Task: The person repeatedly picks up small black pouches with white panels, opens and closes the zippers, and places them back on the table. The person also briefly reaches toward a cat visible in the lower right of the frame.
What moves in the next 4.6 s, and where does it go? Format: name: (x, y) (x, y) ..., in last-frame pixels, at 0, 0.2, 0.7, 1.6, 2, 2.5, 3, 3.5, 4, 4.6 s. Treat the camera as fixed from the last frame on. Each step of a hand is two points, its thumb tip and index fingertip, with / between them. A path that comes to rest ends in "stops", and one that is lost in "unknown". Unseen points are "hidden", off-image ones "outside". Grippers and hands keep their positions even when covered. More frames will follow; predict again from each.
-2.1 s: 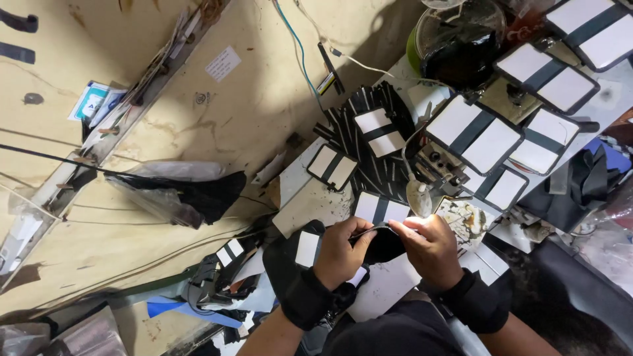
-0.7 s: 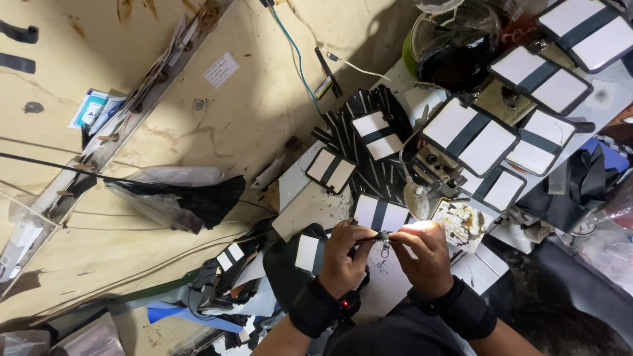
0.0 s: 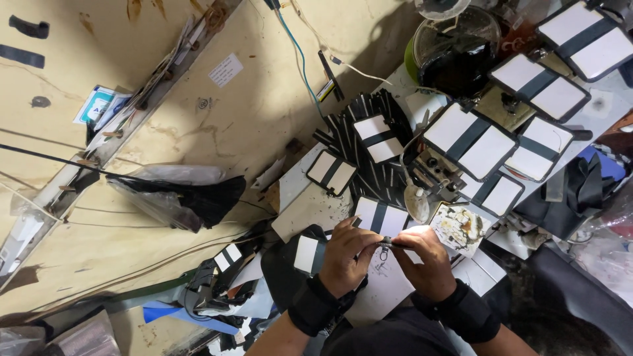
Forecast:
black pouch cover with white inner panels: (386, 243) (386, 245) (388, 251) (390, 247) (388, 250) (392, 255) stops
black zipper strip: (386, 240) (386, 243) (388, 250) (388, 246) (387, 249) (388, 253) stops
right hand: (391, 247)/(393, 240) (393, 249)/(394, 244) (392, 255)/(393, 246) (393, 253)/(395, 239) (392, 251)/(392, 246) (392, 259)/(396, 248) (393, 260)/(393, 249) (390, 260)/(394, 243) (391, 261)/(394, 245) (390, 257)/(392, 253)

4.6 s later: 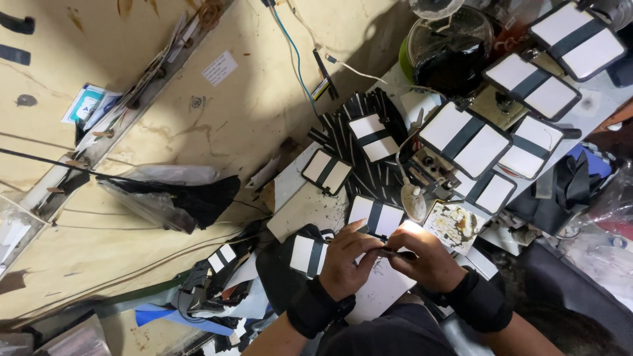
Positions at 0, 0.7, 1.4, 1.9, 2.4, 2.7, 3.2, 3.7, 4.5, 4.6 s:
black pouch cover with white inner panels: (391, 253) (389, 254) (386, 257) (383, 261) (382, 262) (382, 261) (379, 253) (374, 274) (374, 282) (374, 283)
black zipper strip: (387, 251) (384, 251) (382, 253) (383, 253) (384, 254) (383, 252) (381, 241) (378, 238) (377, 249) (377, 249)
left hand: (380, 245)/(381, 244) (380, 249)/(379, 243) (380, 253)/(379, 246) (378, 253)/(378, 247) (380, 254)/(378, 249) (381, 252)/(379, 247) (376, 239)/(376, 236) (367, 236)/(370, 233) (365, 246)/(371, 247) (365, 246)/(369, 247)
right hand: (386, 255)/(389, 251) (391, 258)/(392, 246) (384, 264)/(388, 253) (386, 260)/(385, 253) (387, 262)/(389, 254) (387, 260)/(389, 253) (380, 253)/(382, 243) (387, 246)/(381, 231) (379, 249)/(375, 250) (377, 252)/(373, 253)

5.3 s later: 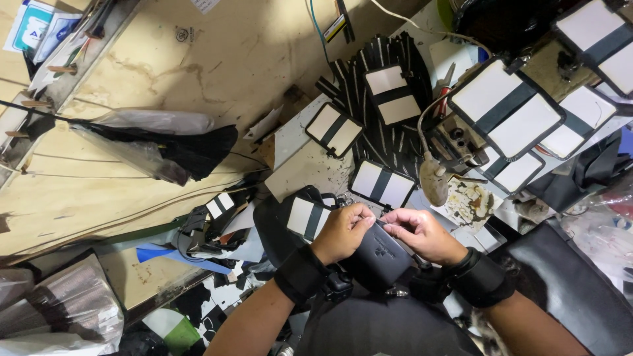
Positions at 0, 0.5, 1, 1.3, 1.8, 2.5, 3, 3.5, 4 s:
right hand: (382, 225)/(376, 226) (381, 230)/(374, 228) (379, 232)/(374, 232) (381, 231)/(373, 230) (383, 231)/(375, 232) (384, 236)/(377, 235) (389, 239)/(380, 239) (391, 240)/(384, 241) (390, 244)/(382, 243)

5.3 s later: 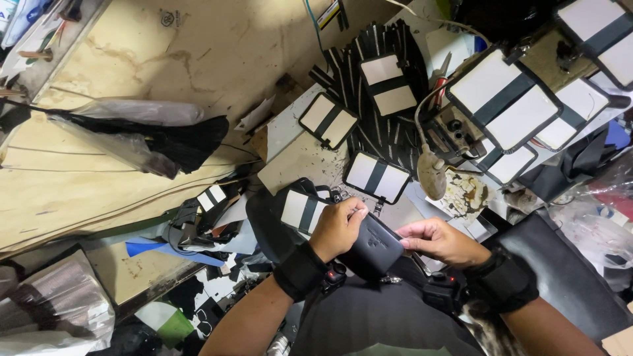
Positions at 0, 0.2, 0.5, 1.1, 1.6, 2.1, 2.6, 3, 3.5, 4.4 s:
black pouch cover with white inner panels: (371, 247) (371, 246) (371, 243) (371, 241) (373, 240) (373, 239) (373, 238) (375, 235) (377, 234) (382, 238)
black zipper strip: (384, 225) (384, 224) (384, 220) (385, 219) (386, 217) (387, 217) (387, 217) (386, 213) stops
left hand: (365, 210)/(368, 209) (364, 209)/(367, 207) (363, 206)/(365, 204) (362, 203)/(364, 202) (364, 200)/(365, 202) (363, 198)/(364, 202) (363, 198)/(364, 201) (365, 198)/(365, 201) (367, 198)/(367, 201) (374, 200)/(373, 203)
right hand: (395, 244)/(383, 243) (396, 241)/(383, 241) (399, 241)/(386, 239) (403, 242)/(396, 239) (403, 240)/(396, 238) (402, 239)/(393, 238) (403, 239)/(392, 238) (398, 234)/(394, 231) (387, 224)/(385, 221) (379, 223)/(375, 217)

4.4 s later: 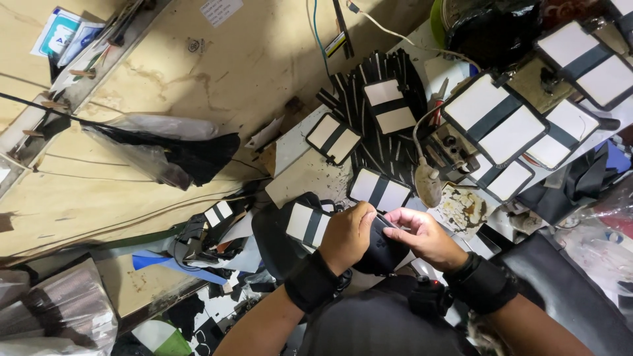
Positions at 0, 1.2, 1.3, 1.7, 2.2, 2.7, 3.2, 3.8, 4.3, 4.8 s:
black pouch cover with white inner panels: (381, 248) (382, 247) (381, 247) (376, 239) (371, 250) (378, 201) (387, 199) (391, 192) (389, 200) (398, 201)
black zipper strip: (385, 221) (384, 218) (383, 218) (382, 216) (383, 214) (369, 201) (338, 192) (348, 188) (327, 189) (334, 181)
left hand: (374, 212)/(372, 215) (375, 213)/(373, 215) (374, 214)/(372, 216) (366, 206)/(364, 209) (365, 210)/(364, 214) (353, 213)/(354, 204) (354, 221)/(354, 207) (363, 222)/(367, 207) (357, 213)/(360, 205) (355, 201)/(360, 202)
right hand: (378, 233)/(375, 227) (372, 228)/(372, 223) (372, 228)/(373, 223) (376, 226)/(379, 225) (394, 214)/(390, 210) (399, 226)/(388, 218) (402, 227)/(397, 217) (398, 225)/(404, 210) (398, 227)/(404, 209) (414, 224)/(413, 214)

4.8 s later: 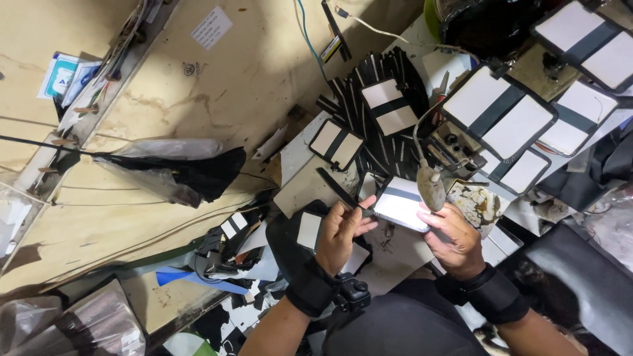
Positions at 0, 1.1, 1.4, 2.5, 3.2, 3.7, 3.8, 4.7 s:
black pouch cover with white inner panels: (404, 205) (408, 209) (405, 217) (385, 262) (395, 244) (393, 233) (393, 229) (369, 211)
black zipper strip: (337, 189) (366, 199) (403, 267) (405, 234) (347, 215) (376, 210) (378, 220) (408, 225)
left hand: (359, 208)/(365, 208) (376, 233)/(375, 233) (372, 239)/(379, 243) (375, 236)/(373, 239) (342, 209)/(348, 214) (370, 232)/(373, 221) (374, 236)/(379, 223) (376, 237)/(381, 241)
right hand: (421, 227)/(420, 217) (411, 238)/(421, 222) (408, 247)/(421, 227) (411, 248)/(405, 249) (427, 238)/(422, 237) (414, 226)/(418, 210) (410, 222)/(414, 204) (420, 224)/(419, 226)

